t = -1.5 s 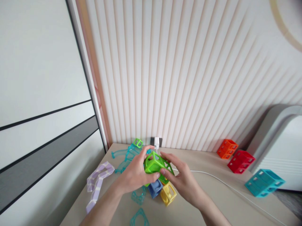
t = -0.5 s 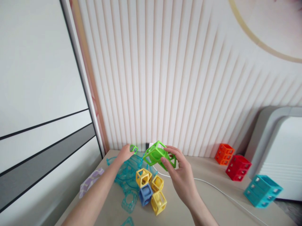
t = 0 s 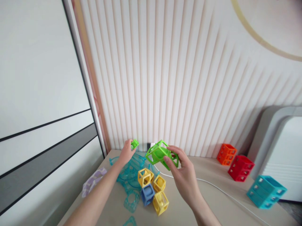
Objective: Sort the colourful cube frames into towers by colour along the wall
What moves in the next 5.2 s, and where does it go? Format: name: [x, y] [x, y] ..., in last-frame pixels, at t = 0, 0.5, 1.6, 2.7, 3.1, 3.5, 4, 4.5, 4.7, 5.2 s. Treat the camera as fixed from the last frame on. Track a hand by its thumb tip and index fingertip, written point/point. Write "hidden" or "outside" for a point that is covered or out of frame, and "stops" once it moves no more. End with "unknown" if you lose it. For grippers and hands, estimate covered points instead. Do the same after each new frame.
green three-cube frame block: [162, 155] [165, 149] [162, 152] [152, 159] [153, 163] [153, 170] stops
single green cube frame: [134, 144] [138, 148] [153, 160] [139, 167] [139, 175] [137, 180] [139, 182] stops
left hand: [136, 147]/[135, 142] [140, 154]/[136, 146] [146, 171]/[149, 163] [138, 167]/[142, 146] [138, 176]/[143, 149] [138, 185]/[145, 151] [141, 188]/[146, 154] stops
right hand: [166, 156]/[166, 150] [172, 149]/[175, 143] [170, 152]/[168, 150] [165, 165]/[160, 149] [162, 171]/[157, 152] [162, 181]/[155, 156] [164, 179]/[156, 157] stops

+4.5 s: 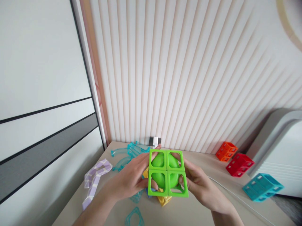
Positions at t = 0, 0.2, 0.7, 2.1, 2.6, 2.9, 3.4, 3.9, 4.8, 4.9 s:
green three-cube frame block: [170, 168] [169, 168] [169, 168] [159, 158] [161, 159] [162, 160] [163, 161] [163, 161] [174, 162] [186, 164]
single green cube frame: [158, 182] [158, 181] [158, 181] [151, 162] [152, 163] [153, 164] [154, 164] [154, 165] [167, 167] [179, 168]
left hand: [157, 188]/[160, 150] [157, 186]/[160, 149] [158, 186]/[160, 149] [156, 154]/[157, 148] [157, 156]/[158, 153] [156, 155]/[156, 154] [162, 161]/[157, 154] [164, 164]/[157, 155] [170, 176]/[160, 152] [166, 175]/[162, 152]
right hand: [181, 178]/[169, 153] [180, 178]/[169, 152] [181, 177]/[168, 153] [168, 160]/[166, 150] [171, 160]/[170, 148] [170, 160]/[168, 148] [171, 160]/[167, 149] [170, 163]/[168, 152] [159, 168]/[184, 151] [172, 163]/[195, 150]

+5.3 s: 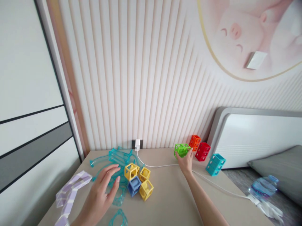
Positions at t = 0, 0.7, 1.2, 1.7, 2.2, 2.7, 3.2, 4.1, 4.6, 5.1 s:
green three-cube frame block: [183, 150] [180, 147] [180, 143] stops
single green cube frame: [179, 152] [176, 149] [176, 145] stops
yellow cube frame: [146, 190] [146, 190] [146, 190] [146, 190] [146, 190] [144, 190] [151, 185] [141, 164] [124, 152] [129, 157]
left hand: [118, 177]/[121, 169] [116, 183]/[120, 179] [117, 186]/[121, 181] [118, 189]/[124, 185] [125, 196]/[130, 187] [131, 205]/[138, 186] [130, 205]/[137, 191] [137, 168]/[140, 156] [126, 147]/[126, 147] [131, 156]/[131, 156]
right hand: [175, 149]/[191, 146] [174, 146]/[183, 144] [178, 143]/[182, 141] unknown

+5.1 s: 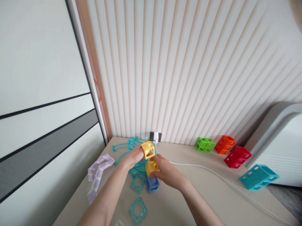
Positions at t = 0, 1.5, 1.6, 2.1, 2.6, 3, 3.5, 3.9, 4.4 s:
yellow cube frame: [148, 149] [150, 150] [150, 152] [155, 166] [157, 167] [157, 171] [158, 170] [153, 145] [161, 145]
yellow cube frame: [152, 167] [165, 148] [167, 147] [167, 145] [163, 147] [168, 148] [163, 156] [156, 159] [173, 152]
left hand: [151, 150]/[151, 150] [153, 142]/[153, 149] [154, 141]/[153, 147] [166, 154]/[164, 146] [166, 154]/[166, 153] [167, 157]/[160, 151] [165, 158]/[160, 148] [159, 151]/[153, 140] [164, 155]/[161, 149]
right hand: [151, 175]/[148, 163] [162, 153]/[167, 148] [162, 151]/[169, 146] [166, 150]/[167, 141] [165, 152]/[165, 136] [172, 147]/[167, 137] [167, 154]/[162, 149] [160, 158]/[158, 142] [175, 144]/[169, 140]

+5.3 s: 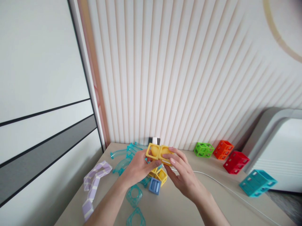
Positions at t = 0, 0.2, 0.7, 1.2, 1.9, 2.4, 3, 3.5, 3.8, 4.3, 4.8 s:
yellow cube frame: [153, 151] [152, 151] [155, 155] [150, 149] [143, 145] stops
yellow cube frame: [166, 155] [165, 156] [168, 159] [162, 155] [155, 150] stops
yellow cube frame: [153, 171] [153, 171] [153, 171] [153, 171] [151, 169] [153, 169] [154, 167] [155, 168] [157, 171] [158, 166] [160, 164]
left hand: [163, 162]/[159, 160] [162, 162]/[159, 158] [164, 163]/[159, 163] [157, 158]/[157, 148] [151, 152]/[144, 151] stops
right hand: [170, 165]/[171, 159] [169, 170]/[173, 164] [168, 163]/[166, 153] [168, 159]/[165, 146] [153, 172]/[152, 165] [156, 170]/[156, 168] [159, 166]/[156, 164] [159, 166]/[158, 166] [158, 172]/[158, 169] [163, 162]/[163, 167] [164, 160]/[163, 166]

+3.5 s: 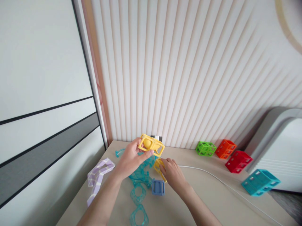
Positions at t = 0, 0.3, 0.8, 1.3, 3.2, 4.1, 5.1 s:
yellow cube frame: [147, 143] [147, 143] [146, 143] [146, 144] hidden [152, 147] [162, 156]
yellow cube frame: [159, 148] [159, 148] [158, 148] [158, 149] hidden [154, 161] [162, 174]
yellow cube frame: [164, 175] [166, 176] [169, 178] [169, 177] [187, 178] [179, 168] [182, 156]
yellow cube frame: [159, 166] [160, 169] [161, 164] [163, 162] [176, 160] [165, 156] [174, 176]
right hand: [161, 164]/[161, 164] [160, 170]/[161, 167] [166, 160]/[165, 165] [167, 158]/[166, 165] [176, 154]/[173, 161] [177, 148]/[171, 154] [184, 142]/[179, 150]

